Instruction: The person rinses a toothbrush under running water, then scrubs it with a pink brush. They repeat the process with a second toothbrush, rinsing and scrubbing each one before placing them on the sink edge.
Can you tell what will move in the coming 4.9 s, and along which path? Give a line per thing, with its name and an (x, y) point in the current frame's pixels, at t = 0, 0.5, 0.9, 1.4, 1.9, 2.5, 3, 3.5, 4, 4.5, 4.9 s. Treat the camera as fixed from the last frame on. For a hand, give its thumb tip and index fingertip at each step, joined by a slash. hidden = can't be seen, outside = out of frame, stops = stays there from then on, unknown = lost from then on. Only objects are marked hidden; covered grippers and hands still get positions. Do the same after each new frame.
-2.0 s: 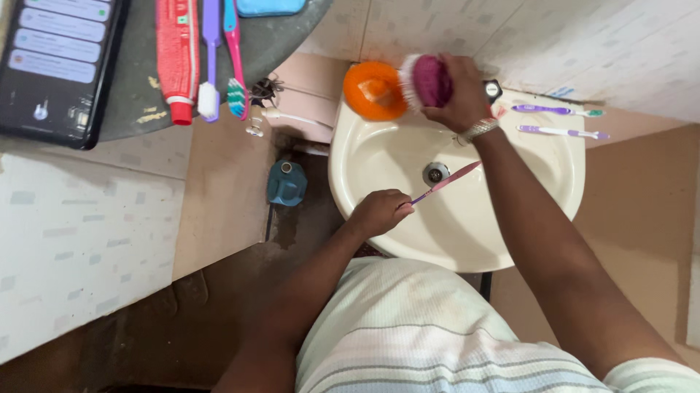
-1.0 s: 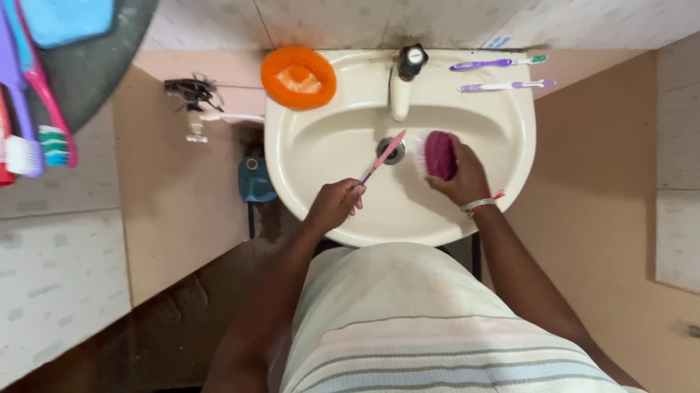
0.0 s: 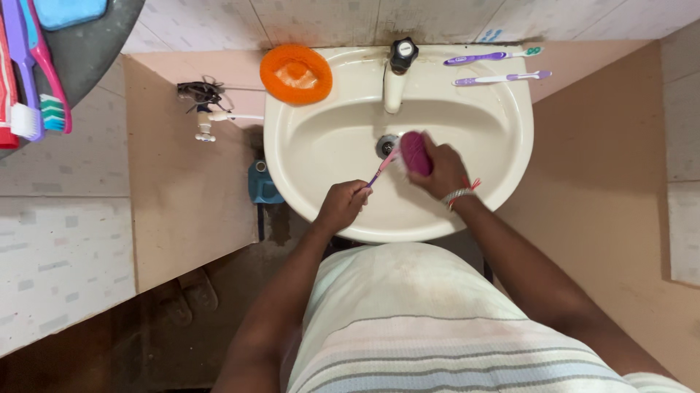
magenta scrub brush with white bristles: (413, 154) (411, 156) (394, 175) (392, 177) (414, 152) (424, 145) (409, 153) (401, 159) (394, 165) (387, 168) (407, 150)
pink and purple toothbrush: (381, 169) (379, 170) (378, 167) (375, 167) (377, 174) (378, 166) (374, 166) (373, 166) (371, 165) (366, 166) (366, 162)
left hand: (368, 190)/(368, 197) (367, 192)/(367, 198) (366, 191)/(366, 196) (367, 192)/(366, 194) (365, 191)/(368, 193) (353, 178)/(360, 187) (354, 179)/(359, 188) (354, 178)/(359, 187) (349, 175)/(357, 184) (348, 173)/(356, 183) (342, 168)/(351, 183)
right hand: (409, 179)/(427, 133) (406, 182)/(424, 135) (394, 200)/(403, 150) (392, 201)/(396, 151) (407, 178)/(428, 126) (413, 168)/(440, 123) (402, 179)/(425, 132) (394, 184)/(413, 136) (389, 190)/(405, 140) (386, 193)/(398, 141) (398, 175)/(422, 126)

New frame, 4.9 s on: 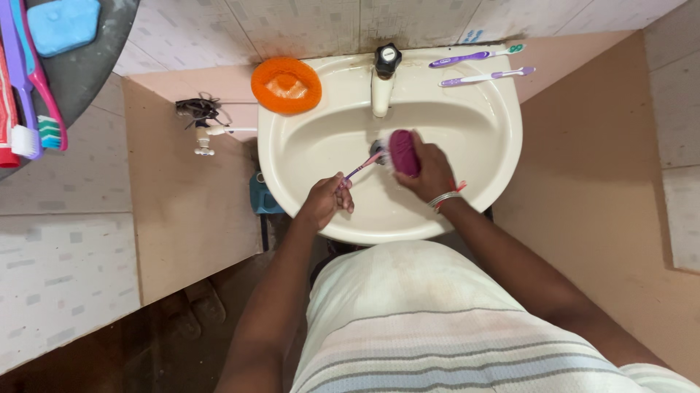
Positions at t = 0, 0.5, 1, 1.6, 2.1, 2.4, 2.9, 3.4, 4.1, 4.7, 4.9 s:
magenta scrub brush with white bristles: (402, 153) (393, 153) (381, 162) (385, 163) (392, 157) (402, 150) (396, 163) (407, 159) (387, 181) (391, 169) (407, 159)
pink and purple toothbrush: (363, 166) (363, 165) (359, 166) (363, 168) (360, 170) (359, 174) (362, 181) (368, 167) (371, 174) (366, 181) (371, 177)
left hand: (340, 173)/(350, 188) (346, 175)/(351, 191) (345, 174)/(351, 190) (347, 177)/(350, 192) (344, 180)/(349, 196) (341, 187)/(343, 204) (351, 190)/(350, 208) (357, 186)/(360, 191) (363, 196)/(362, 190) (354, 198)/(355, 193) (353, 198)/(355, 191)
right hand: (396, 178)/(416, 128) (393, 178)/(403, 130) (383, 188)/(388, 141) (386, 189)/(391, 142) (388, 183)/(401, 130) (397, 178)/(413, 121) (389, 190)/(405, 138) (402, 185)/(419, 135) (388, 205)/(392, 155) (388, 195)/(400, 149) (400, 184)/(418, 137)

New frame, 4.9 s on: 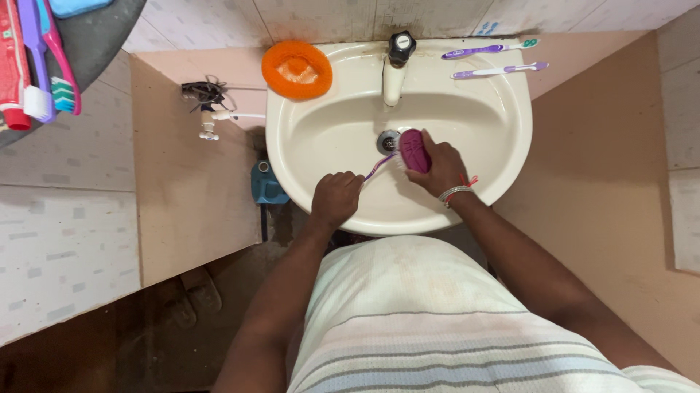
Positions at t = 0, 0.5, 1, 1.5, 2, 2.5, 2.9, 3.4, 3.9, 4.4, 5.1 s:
magenta scrub brush with white bristles: (413, 151) (417, 153) (392, 168) (383, 150) (395, 139) (382, 154) (396, 139) (389, 142) (398, 142) (401, 141) (396, 128)
pink and purple toothbrush: (377, 167) (377, 168) (369, 174) (364, 163) (372, 156) (367, 163) (372, 154) (370, 159) (372, 156) (368, 157) (356, 148)
left hand: (359, 188)/(362, 181) (359, 187)/(362, 181) (358, 188)/(360, 180) (356, 176)/(357, 169) (361, 173)/(362, 167) (362, 172)/(361, 166) (362, 169)/(361, 165) (365, 165)/(367, 164) (362, 168)/(364, 161) (358, 171)/(359, 161) (350, 163)/(350, 153)
right hand: (406, 175)/(426, 129) (412, 177)/(428, 132) (393, 194)/(399, 143) (384, 178)/(385, 126) (396, 165)/(397, 116) (386, 180)/(382, 129) (396, 166)/(402, 116) (388, 154)/(385, 118) (396, 158)/(392, 120) (398, 162)/(396, 117) (381, 138)/(377, 131)

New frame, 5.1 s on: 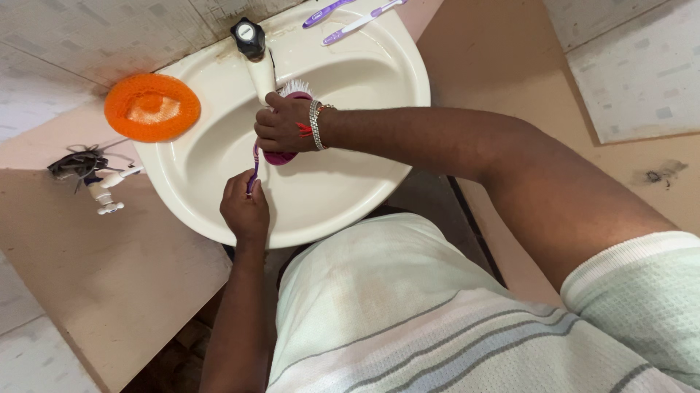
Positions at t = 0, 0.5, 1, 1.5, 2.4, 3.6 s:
magenta scrub brush with white bristles: (287, 123) (291, 117) (295, 111) (309, 107) (298, 139) (324, 103)
pink and purple toothbrush: (256, 162) (256, 154) (263, 175) (254, 175) (277, 139) (305, 123)
left hand: (257, 180)/(252, 170) (259, 179)/(255, 171) (259, 179)/(252, 175) (262, 177)/(253, 171) (268, 158)/(279, 166) (301, 131)/(304, 145)
right hand: (277, 140)/(268, 135) (285, 133)/(274, 131) (291, 127)/(279, 127) (300, 126)/(287, 123) (312, 166)/(298, 117) (323, 130)/(324, 76)

